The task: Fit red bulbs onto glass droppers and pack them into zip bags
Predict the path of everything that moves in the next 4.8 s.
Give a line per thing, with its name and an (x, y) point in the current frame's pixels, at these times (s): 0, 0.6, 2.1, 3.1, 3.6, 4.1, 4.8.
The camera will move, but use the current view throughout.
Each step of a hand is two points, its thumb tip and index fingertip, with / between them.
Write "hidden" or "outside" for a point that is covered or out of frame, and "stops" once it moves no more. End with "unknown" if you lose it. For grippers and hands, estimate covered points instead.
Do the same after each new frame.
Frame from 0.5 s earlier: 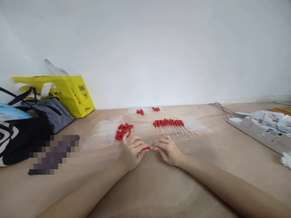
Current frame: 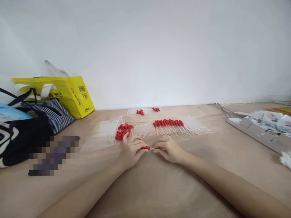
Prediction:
red rubber bulb: (145, 148) (160, 122) hidden hidden hidden hidden hidden
red rubber bulb: hidden (124, 137) (148, 148) (147, 143) (147, 142) (147, 146) (147, 148)
glass dropper tube: hidden hidden (161, 148) (155, 143) (153, 143) (152, 146) (151, 147)
left hand: (148, 148)/(148, 147) (131, 137)/(127, 136) (145, 149)/(146, 149) (144, 143)/(150, 140) (146, 143)/(149, 143) (148, 146)/(149, 148) (148, 147)/(149, 150)
right hand: (155, 150)/(155, 152) (163, 125)/(164, 125) (170, 146)/(173, 147) (160, 143)/(161, 145) (157, 145)/(155, 147) (158, 147)/(154, 149) (154, 147)/(152, 151)

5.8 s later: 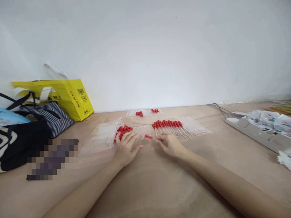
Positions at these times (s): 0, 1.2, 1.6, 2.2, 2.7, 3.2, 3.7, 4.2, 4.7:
red rubber bulb: hidden (120, 140) (120, 140) (141, 153) (143, 152) (142, 151) (145, 147) stops
glass dropper tube: hidden hidden hidden (154, 139) (155, 149) (157, 146) (154, 147) (153, 146) (151, 147)
left hand: (141, 144)/(141, 137) (124, 141)/(121, 138) (124, 138)/(121, 139) (138, 149)/(137, 150) (143, 153)/(145, 152) (141, 153)/(144, 150) (145, 148)/(147, 145) (144, 146)/(146, 146) (144, 147)/(145, 149)
right hand: (158, 140)/(157, 143) (152, 131)/(154, 132) (151, 131)/(153, 130) (158, 141)/(159, 143) (160, 151)/(159, 146) (162, 147)/(161, 147) (160, 148)/(159, 148) (158, 148)/(156, 149) (158, 149)/(153, 149)

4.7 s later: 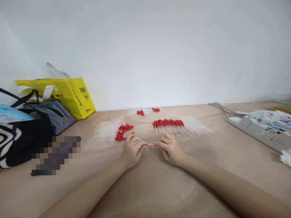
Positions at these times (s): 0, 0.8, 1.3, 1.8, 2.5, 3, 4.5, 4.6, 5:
red rubber bulb: (145, 145) (148, 148) (146, 144) (146, 148) (145, 145) (157, 124) hidden hidden hidden
glass dropper tube: (152, 145) (153, 147) (154, 145) (153, 147) (152, 145) (160, 129) hidden hidden hidden
red rubber bulb: hidden hidden hidden hidden hidden (131, 136) (143, 147) stops
glass dropper tube: hidden hidden hidden hidden hidden hidden (154, 136) (158, 144) (158, 148)
left hand: (145, 145)/(146, 147) (148, 148)/(149, 149) (146, 148)/(146, 139) (150, 148)/(150, 149) (146, 146)/(147, 145) (134, 136)/(135, 130) (143, 150)/(145, 146) (144, 150)/(146, 147) (144, 148)/(146, 146)
right hand: (160, 147)/(154, 147) (156, 147)/(155, 150) (157, 144)/(155, 150) (154, 147)/(155, 153) (155, 146)/(155, 151) (160, 129)/(160, 130) (159, 138)/(160, 138) (164, 143)/(165, 144) (163, 149)/(165, 145)

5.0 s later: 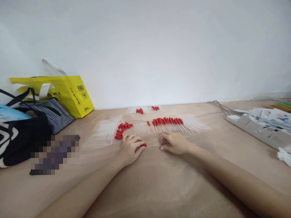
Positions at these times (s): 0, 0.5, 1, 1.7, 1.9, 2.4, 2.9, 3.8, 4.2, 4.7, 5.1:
red rubber bulb: (144, 145) (144, 143) (145, 142) (148, 147) (148, 147) (145, 145) (145, 144) (152, 123) hidden hidden hidden
glass dropper tube: (157, 146) (154, 142) (152, 142) (151, 147) (152, 147) (152, 145) (152, 144) hidden hidden hidden hidden
row of glass tubes: (141, 129) (141, 129) (141, 129) (141, 129) (141, 129) (141, 129) (141, 129) (144, 130) (146, 130) (148, 139) (148, 139)
left hand: (144, 146)/(146, 145) (143, 143)/(145, 144) (144, 144)/(147, 143) (149, 148)/(150, 149) (150, 148)/(150, 148) (148, 146)/(148, 146) (147, 145)/(147, 145) (146, 127)/(147, 123) (149, 129)/(150, 123) (153, 135)/(155, 130) (141, 126)/(143, 123)
right hand: (162, 147)/(164, 144) (158, 142)/(158, 144) (155, 144)/(153, 144) (155, 147)/(151, 148) (153, 148)/(150, 148) (157, 144)/(156, 147) (155, 145)/(155, 148) (154, 127)/(153, 127) (169, 136)/(167, 137) (169, 139)/(167, 140) (162, 140)/(162, 143)

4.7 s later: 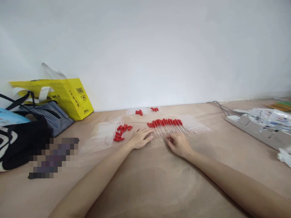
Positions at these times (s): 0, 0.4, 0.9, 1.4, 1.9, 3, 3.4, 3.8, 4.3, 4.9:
red rubber bulb: hidden hidden hidden hidden (134, 146) (139, 150) (139, 149) (142, 147) (141, 149) (143, 150)
glass dropper tube: hidden hidden hidden hidden hidden (153, 156) (150, 157) (150, 146) (149, 148) (149, 150)
pile of red bulbs: (121, 132) (121, 132) (121, 134) (133, 140) (129, 136) stops
stack of clear zip bags: (102, 135) (102, 135) (102, 135) (103, 144) (101, 147) stops
left hand: (152, 137)/(154, 132) (140, 128)/(142, 125) (130, 127)/(132, 127) (135, 126)/(136, 133) (137, 147)/(134, 145) (138, 151)/(141, 151) (140, 150)/(142, 148) (142, 148)/(144, 147) (144, 148)/(144, 149) (145, 150)/(146, 151)
right hand: (168, 141)/(167, 141) (161, 142)/(161, 145) (161, 143)/(160, 145) (162, 143)/(160, 145) (159, 138)/(161, 139) (160, 154)/(162, 154) (157, 155)/(159, 154) (157, 146)/(154, 146) (154, 149)/(151, 148) (155, 150)/(154, 153)

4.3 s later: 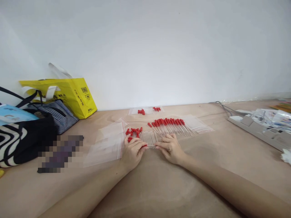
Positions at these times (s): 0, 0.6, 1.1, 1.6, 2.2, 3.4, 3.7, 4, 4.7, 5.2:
red rubber bulb: (145, 147) (146, 148) (147, 149) (147, 149) (147, 147) (146, 145) (145, 145) (146, 140) (150, 126) (152, 124)
left hand: (147, 146)/(147, 147) (148, 147)/(149, 149) (148, 148)/(150, 149) (148, 148)/(151, 149) (149, 147)/(151, 147) (147, 146)/(148, 147) (147, 146)/(147, 147) (144, 143)/(144, 138) (142, 143)/(143, 144) (141, 144)/(142, 144)
right hand: (157, 147)/(154, 146) (157, 148)/(157, 151) (157, 150)/(159, 155) (157, 149)/(155, 150) (159, 147)/(155, 148) (156, 147)/(154, 150) (155, 146)/(154, 150) (156, 142)/(156, 145) (151, 132)/(151, 134) (155, 129)/(156, 128)

